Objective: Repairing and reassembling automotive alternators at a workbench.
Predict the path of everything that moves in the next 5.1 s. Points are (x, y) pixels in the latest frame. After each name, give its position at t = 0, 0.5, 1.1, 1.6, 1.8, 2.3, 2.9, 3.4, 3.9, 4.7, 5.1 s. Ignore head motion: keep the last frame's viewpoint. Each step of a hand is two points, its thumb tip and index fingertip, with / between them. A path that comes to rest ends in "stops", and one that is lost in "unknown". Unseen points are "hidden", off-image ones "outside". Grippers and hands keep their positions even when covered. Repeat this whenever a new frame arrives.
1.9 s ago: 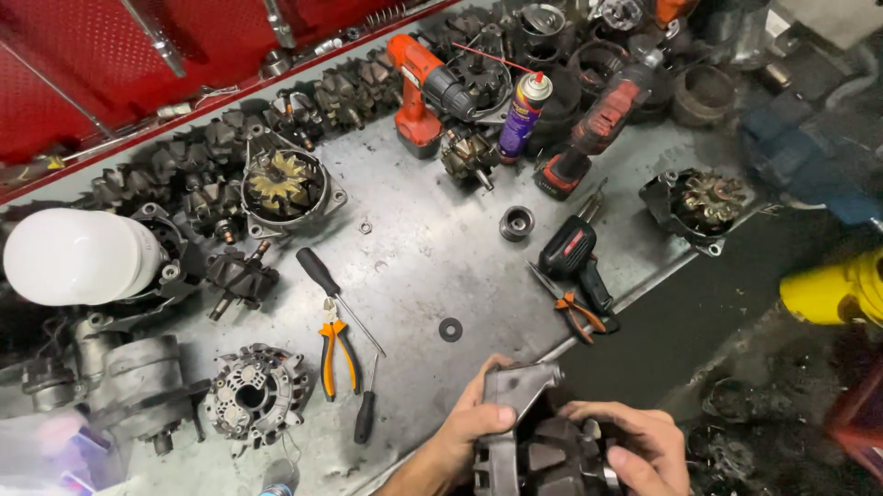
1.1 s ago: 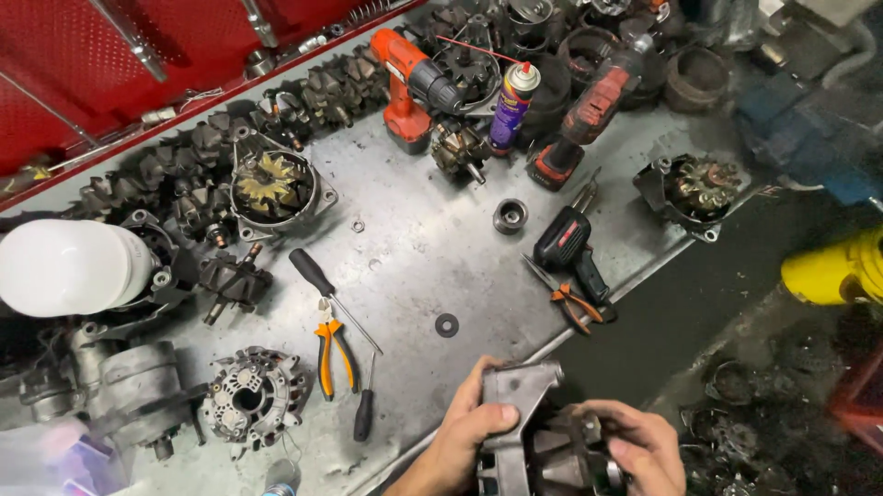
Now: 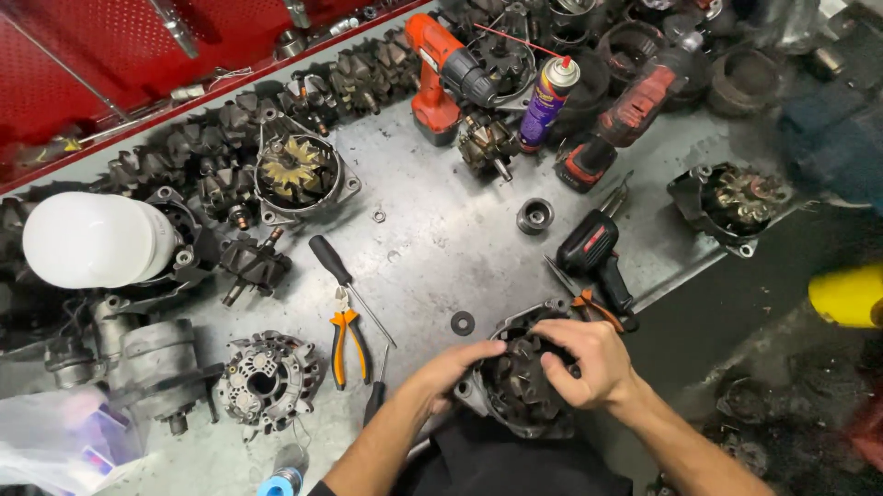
silver alternator housing: (516, 375) (516, 333) (525, 326) (518, 334) (520, 333) (525, 312) (518, 324) (523, 325) (534, 322) (523, 335) (523, 335)
dark alternator rotor: (530, 378) (523, 343) (531, 334) (522, 343) (522, 343) (529, 321) (524, 332) (529, 333) (537, 326) (457, 288) (425, 226)
left hand: (498, 348)/(508, 358) (495, 318)/(494, 342) (492, 309)/(480, 319) (479, 297)/(475, 301) (482, 299)/(480, 294) (499, 315)/(496, 295) (521, 302)/(496, 324) (517, 304)/(502, 316) (509, 303)/(502, 306) (428, 288)/(452, 293) (416, 236)/(396, 212)
right hand: (549, 362)/(536, 335) (531, 333)/(525, 308) (567, 308)/(552, 290) (562, 309)/(556, 323) (561, 310)/(559, 329) (534, 358)/(554, 294) (572, 308)/(559, 330) (553, 314)/(561, 330) (568, 310)/(564, 303) (535, 298)/(533, 266) (654, 350)/(632, 347)

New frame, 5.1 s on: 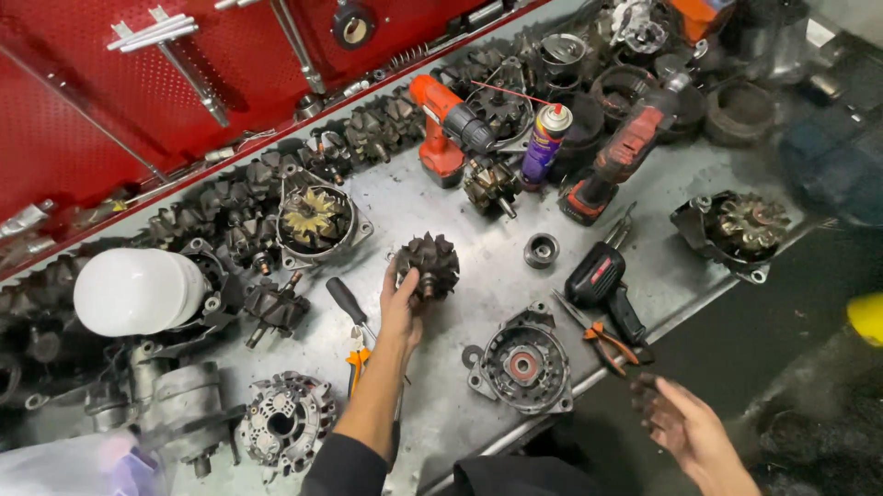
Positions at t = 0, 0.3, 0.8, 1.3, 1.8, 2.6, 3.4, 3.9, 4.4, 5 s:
dark alternator rotor: (428, 266) (433, 231) stops
brass-tinted alternator rotor: (491, 186) (491, 186) (491, 186) (491, 186) (491, 186) (491, 186) (495, 201) (501, 236) (495, 261) (491, 261)
dark flat washer: (472, 355) (472, 355) (472, 355) (472, 355) (468, 362) (428, 333) stops
left hand: (418, 275)/(401, 254) (434, 240)/(408, 215) (445, 244)/(425, 206) (462, 332)/(459, 303) (452, 375)/(462, 346) (488, 259)/(480, 257) (499, 213)/(491, 181) (501, 254)/(503, 222) (509, 268)/(493, 252) (517, 257)/(473, 263)
right hand: (663, 383)/(643, 380) (686, 443)/(673, 442) (639, 460)/(626, 455) (636, 465)/(622, 458) (628, 453)/(614, 448) (633, 443)/(619, 441) (628, 478)/(614, 474) (628, 469)/(613, 467) (627, 466)/(615, 464) (638, 474)/(626, 472)

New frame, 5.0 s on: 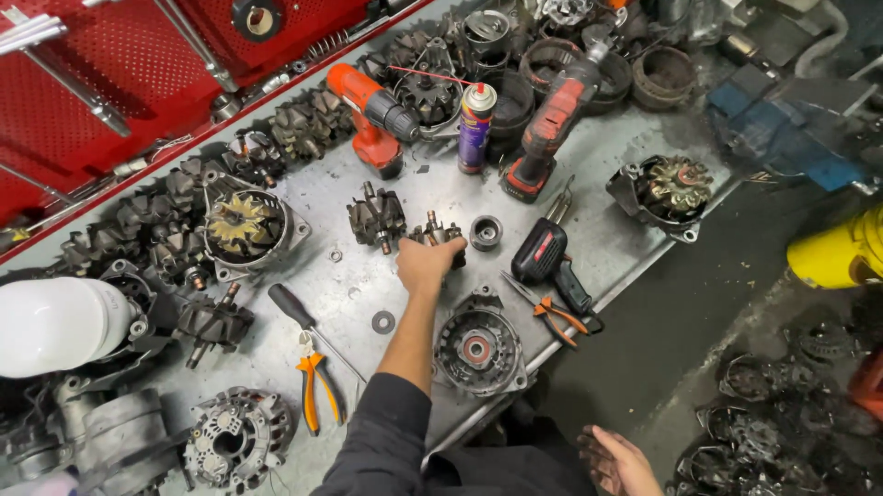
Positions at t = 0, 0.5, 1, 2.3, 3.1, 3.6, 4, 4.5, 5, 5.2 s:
brass-tinted alternator rotor: (436, 247) (426, 263) (487, 366) (500, 423) (495, 439) (502, 433) (503, 430) (509, 428) (505, 426) (510, 418)
left hand: (460, 239)/(419, 251) (453, 292)/(402, 235) (469, 379)/(486, 346) (486, 462)/(506, 377) (472, 477)/(510, 389) (509, 488)/(511, 383) (509, 483)/(511, 383) (513, 480)/(515, 387) (516, 476)/(510, 379) (527, 464)/(495, 374)
right hand: (600, 431)/(589, 431) (591, 397)/(577, 391) (558, 337)/(513, 327) (544, 392)/(517, 365) (525, 481)/(518, 406) outside/(511, 408) (525, 487)/(513, 417) (531, 485)/(520, 411) (562, 451)/(549, 356) (558, 418)/(539, 369)

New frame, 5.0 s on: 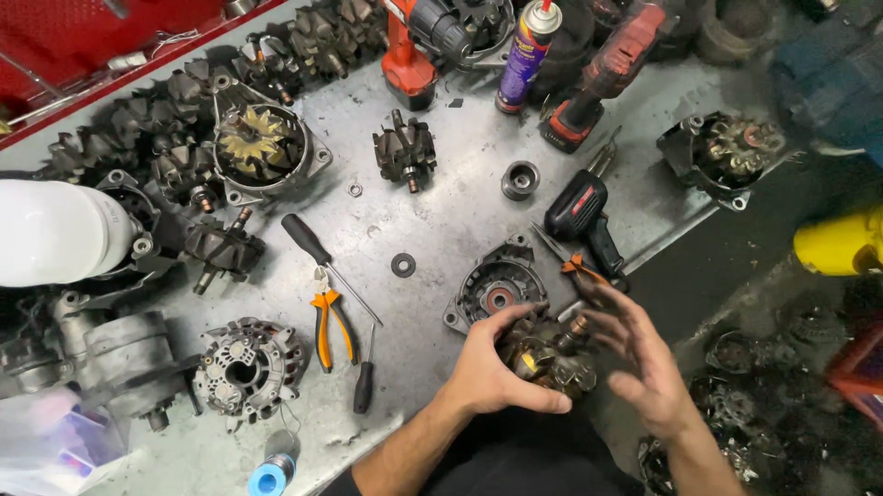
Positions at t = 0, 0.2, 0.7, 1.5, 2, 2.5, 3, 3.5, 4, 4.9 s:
brass-tinted alternator rotor: (550, 355) (549, 350) (571, 361) (574, 361) (568, 352) (533, 342) (538, 348) (540, 350) (561, 327) (557, 297)
left hand: (556, 404)/(550, 312) (566, 393)/(543, 304) (571, 385)/(584, 356) (570, 389)/(578, 384) (576, 391)/(549, 309) (533, 375)/(526, 303) (540, 390)/(535, 305) (544, 390)/(530, 309) (572, 388)/(535, 292) (469, 295)/(456, 283)
right hand: (604, 384)/(590, 293) (590, 355)/(570, 307) (610, 410)/(585, 305) (609, 436)/(600, 329) (604, 417)/(583, 296) (555, 389)/(561, 308) (555, 405)/(566, 319) (566, 402)/(571, 316) (594, 315)/(569, 293) (584, 292)/(579, 261)

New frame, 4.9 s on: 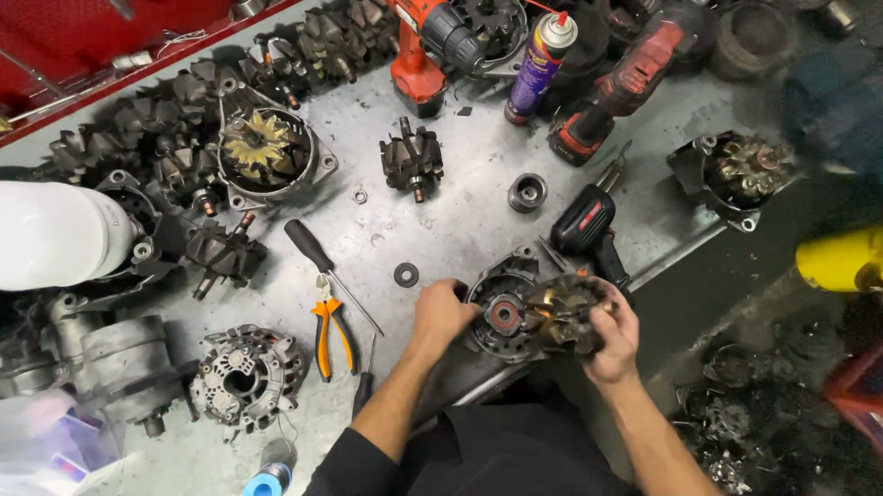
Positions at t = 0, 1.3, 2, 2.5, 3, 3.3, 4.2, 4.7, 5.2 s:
silver alternator housing: (505, 313) (512, 283) (520, 280) (499, 306) (500, 328) (512, 338) (516, 377) (518, 412) (524, 442)
brass-tinted alternator rotor: (567, 314) (543, 280) (573, 289) (551, 326) (568, 360) (576, 388) (574, 423) (584, 466) outside
left hand: (478, 307)/(465, 294) (486, 314)/(508, 253) (451, 366)/(494, 360) (421, 427)/(454, 407) (455, 437)/(498, 392) (478, 390)/(530, 332) (508, 287)/(588, 281) (476, 294)/(526, 292) (500, 417)/(572, 425)
right hand: (595, 311)/(590, 279) (548, 281)/(560, 238) (622, 289)/(618, 239) (593, 302)/(563, 281) (614, 349)/(579, 315) (623, 375)/(589, 337) (610, 419)/(575, 379) (619, 454)/(561, 416) outside

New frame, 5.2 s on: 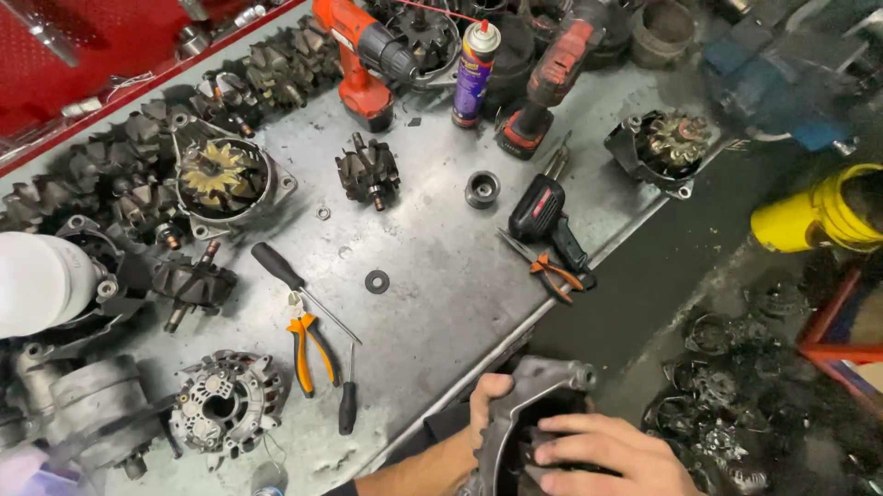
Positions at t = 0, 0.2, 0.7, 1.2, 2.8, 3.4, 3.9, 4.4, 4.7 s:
silver alternator housing: (513, 424) (513, 432) (506, 432) (511, 431) (598, 389) (627, 402) (787, 386) (862, 257) outside
brass-tinted alternator rotor: (549, 462) (552, 474) (551, 482) (560, 485) (654, 382) (693, 430) (822, 417) outside outside
left hand: (487, 404)/(556, 402) (483, 422)/(553, 423) (494, 381)/(571, 390) (503, 387)/(575, 403) (552, 309)/(591, 325) (615, 345)/(640, 373) unknown
right hand: (561, 492)/(546, 477) outside/(550, 490) outside/(553, 477) outside/(563, 479) (671, 355)/(620, 328) (732, 433)/(691, 391) (836, 423)/(801, 405) outside outside

